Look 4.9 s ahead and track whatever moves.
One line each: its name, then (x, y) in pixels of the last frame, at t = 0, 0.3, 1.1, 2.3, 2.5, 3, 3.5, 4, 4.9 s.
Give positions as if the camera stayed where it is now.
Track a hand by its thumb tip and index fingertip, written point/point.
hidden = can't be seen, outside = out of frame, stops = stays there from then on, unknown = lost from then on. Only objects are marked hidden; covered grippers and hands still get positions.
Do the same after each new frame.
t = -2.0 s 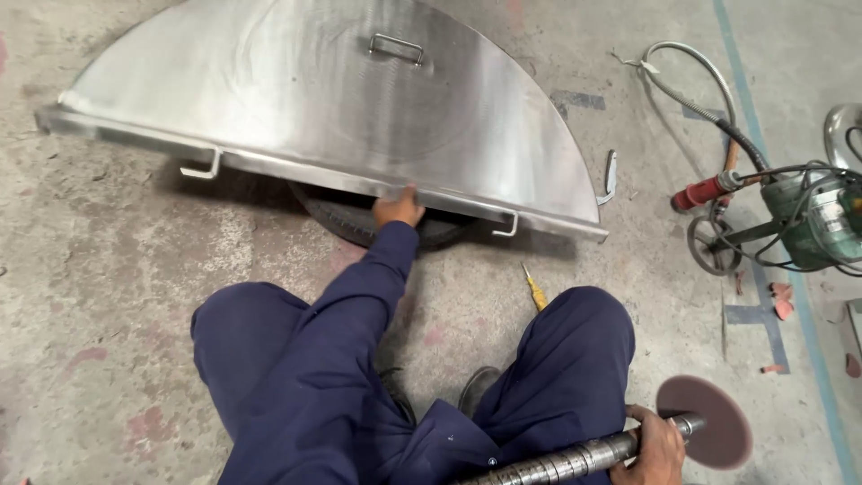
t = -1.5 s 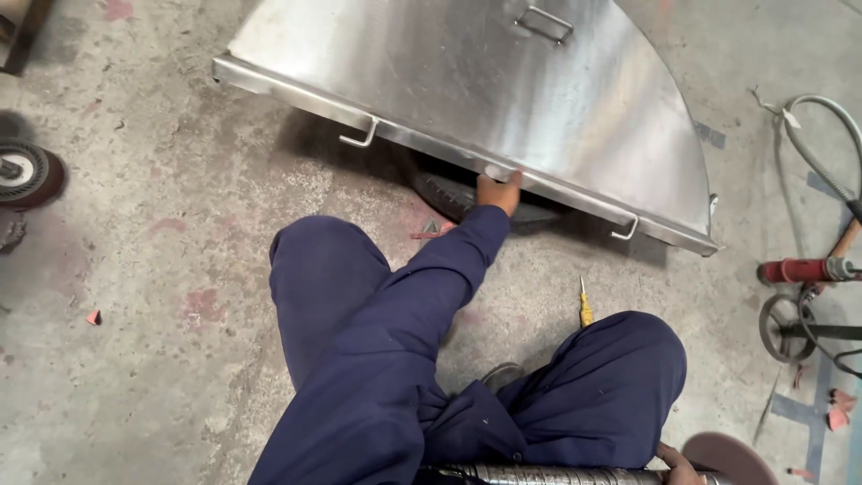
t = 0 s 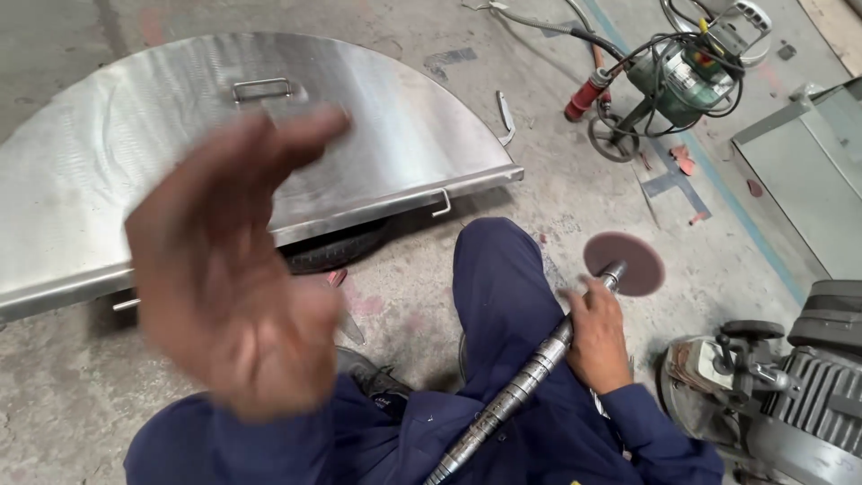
flexible-shaft grinder with sanding disc: (572, 326) (593, 316) (150, 370) (69, 407) (87, 401) (83, 408) (44, 434) (47, 438) (47, 446)
left hand: (338, 281)/(250, 165) (519, 254)/(486, 212) (207, 427)/(157, 412) (122, 434)/(99, 416) (141, 427)/(112, 411) (138, 439)/(93, 412) (97, 477)/(37, 456) (96, 484)/(43, 457) outside/(46, 464)
right hand: (565, 330)/(557, 297) (631, 286)/(595, 291) (99, 345)/(137, 346) outside/(27, 376) (2, 390)/(38, 371) (28, 403)/(46, 376) outside/(29, 397) (5, 425)/(38, 399) (3, 435)/(34, 409)

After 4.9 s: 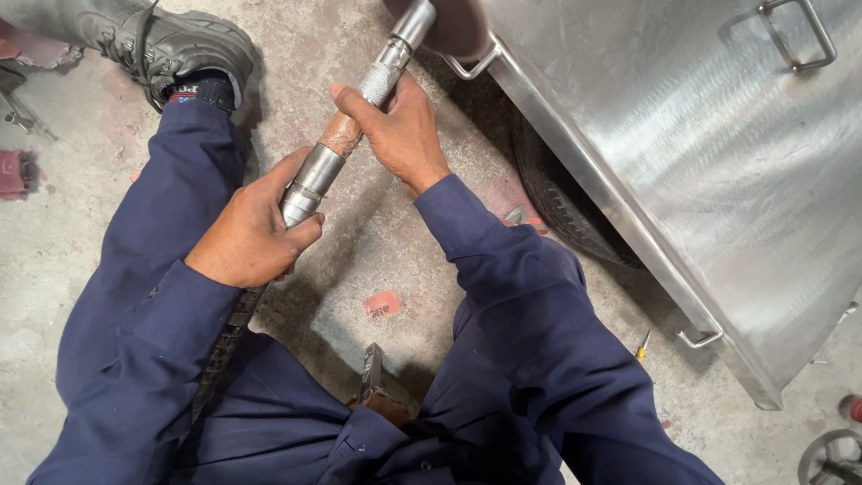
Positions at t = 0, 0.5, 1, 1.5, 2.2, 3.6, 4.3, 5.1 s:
flexible-shaft grinder with sanding disc: (338, 139) (337, 141) (339, 138) (336, 129) (340, 133) (364, 123) (371, 124) (373, 123)
left hand: (321, 226)/(323, 149) (319, 229)/(322, 150) (323, 222)/(325, 148) (322, 217)/(324, 141) (320, 221)/(321, 142) (318, 173)/(317, 125) (334, 177)/(328, 139) (339, 181)/(333, 138)
right hand: (337, 92)/(362, 95) (337, 95)/(361, 98) (340, 88)/(367, 91) (337, 82)/(357, 76) (344, 82)/(369, 85) (379, 76)/(372, 91) (381, 85)/(376, 95) (384, 82)/(380, 93)

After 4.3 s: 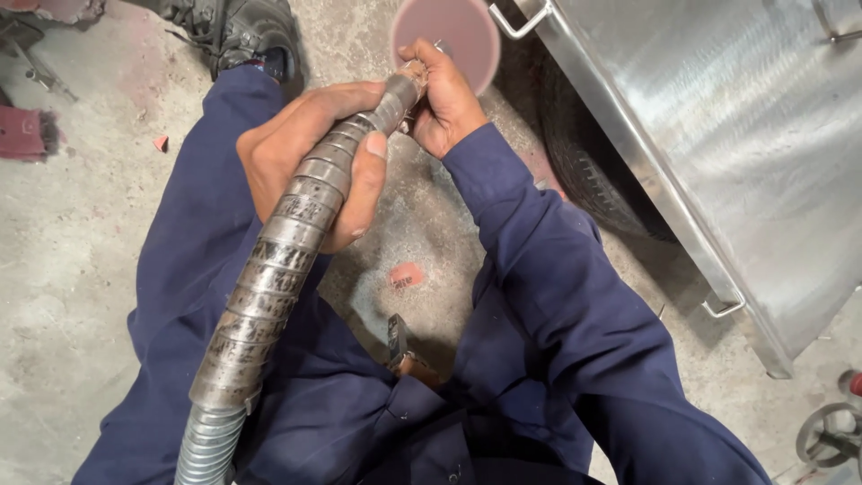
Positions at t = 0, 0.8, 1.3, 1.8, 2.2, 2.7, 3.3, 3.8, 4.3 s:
left hand: (378, 140)/(371, 98) (384, 144)/(377, 97) (388, 154)/(380, 113) (388, 163)/(382, 120) (384, 166)/(377, 119) (376, 167)/(369, 119) (376, 150)/(364, 103) (387, 152)/(372, 113) (378, 167)/(371, 118)

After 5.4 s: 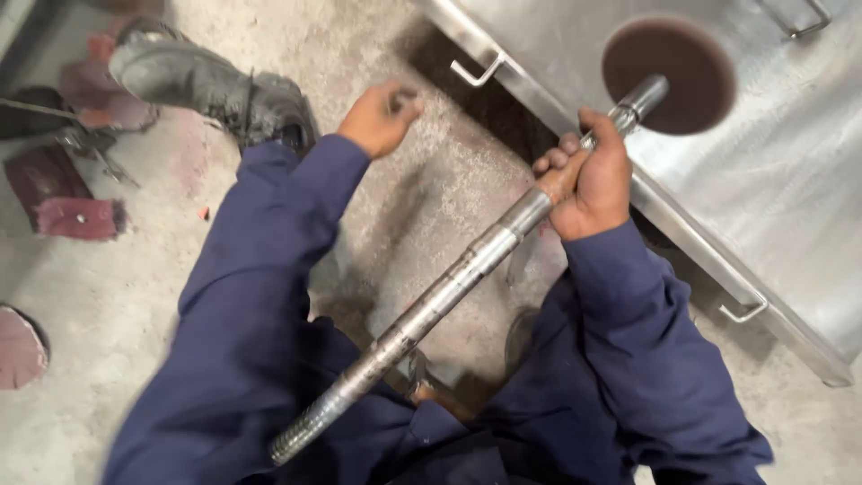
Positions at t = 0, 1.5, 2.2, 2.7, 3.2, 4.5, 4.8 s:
flexible-shaft grinder with sanding disc: (552, 189) (491, 144) (351, 225) (351, 205) (348, 206) (341, 197) (322, 191)
left hand: (419, 106)/(414, 94) (452, 87)/(445, 98) (328, 291)/(326, 243) (320, 269)/(319, 223) (317, 268)/(315, 221) (310, 263)/(307, 216) (302, 259)/(291, 211)
right hand: (590, 111)/(590, 121) (536, 69)/(519, 84) (366, 177)/(359, 189) (364, 161)/(360, 171) (363, 161)/(360, 171) (349, 151)/(352, 162) (324, 143)/(336, 145)

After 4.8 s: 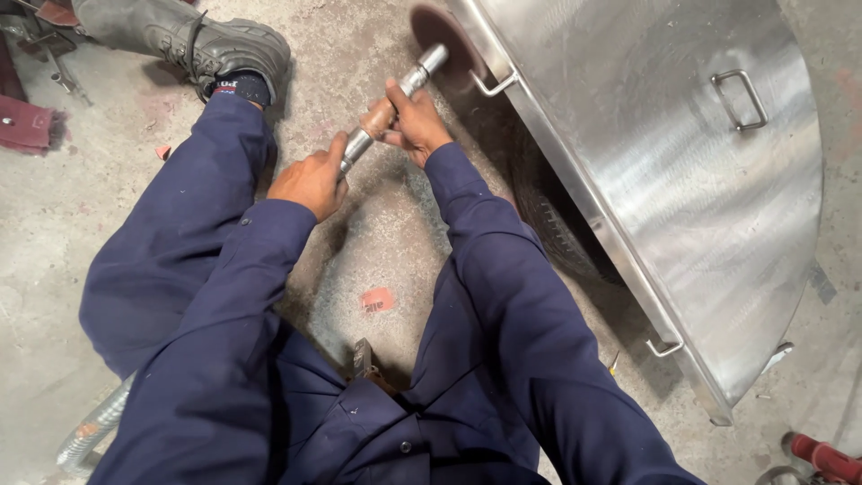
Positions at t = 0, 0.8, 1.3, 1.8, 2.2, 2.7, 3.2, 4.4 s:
flexible-shaft grinder with sanding disc: (373, 125) (567, 191) (554, 190) (557, 188) (566, 187) (554, 182) (547, 180) (445, 146)
left hand: (340, 182)/(342, 134) (473, 18)/(478, 30) (481, 21)/(484, 21) (485, 26)/(482, 31) (505, 14)/(504, 24) (511, 19)/(508, 26) (527, 12)/(519, 33) (445, 194)/(435, 152)
right hand: (389, 81)/(392, 89) (629, 133)/(607, 146) (614, 135)/(593, 153) (615, 133)/(598, 152) (627, 135)/(605, 153) (610, 130)/(596, 146) (601, 127)/(586, 143) (476, 101)/(463, 106)

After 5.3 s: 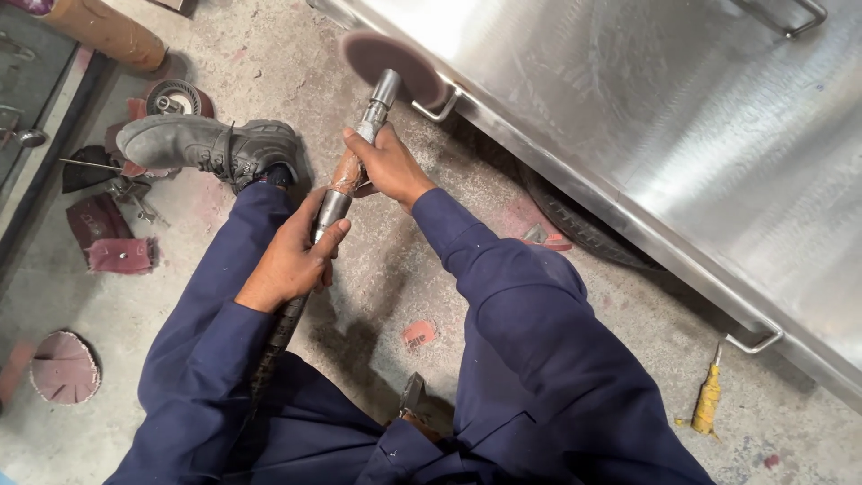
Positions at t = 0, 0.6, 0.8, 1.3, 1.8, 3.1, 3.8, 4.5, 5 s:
flexible-shaft grinder with sanding disc: (345, 179) (338, 179) (336, 182) (333, 186) (337, 182) (324, 176) (249, 166) (246, 167) (243, 170)
left hand: (347, 226)/(332, 188) (340, 231)/(326, 191) (341, 232)/(327, 192) (338, 234)/(328, 191) (340, 233)/(331, 192) (323, 222)/(326, 198) (264, 216)/(255, 180) (268, 214)/(267, 183) (266, 215)/(268, 190)
right hand: (348, 130)/(358, 134) (342, 131)/(351, 134) (342, 132)/(352, 133) (338, 133)/(352, 132) (339, 134)/(347, 138) (331, 125)/(336, 137) (394, 116)/(400, 107) (404, 85)/(407, 94) (393, 99)/(409, 90)

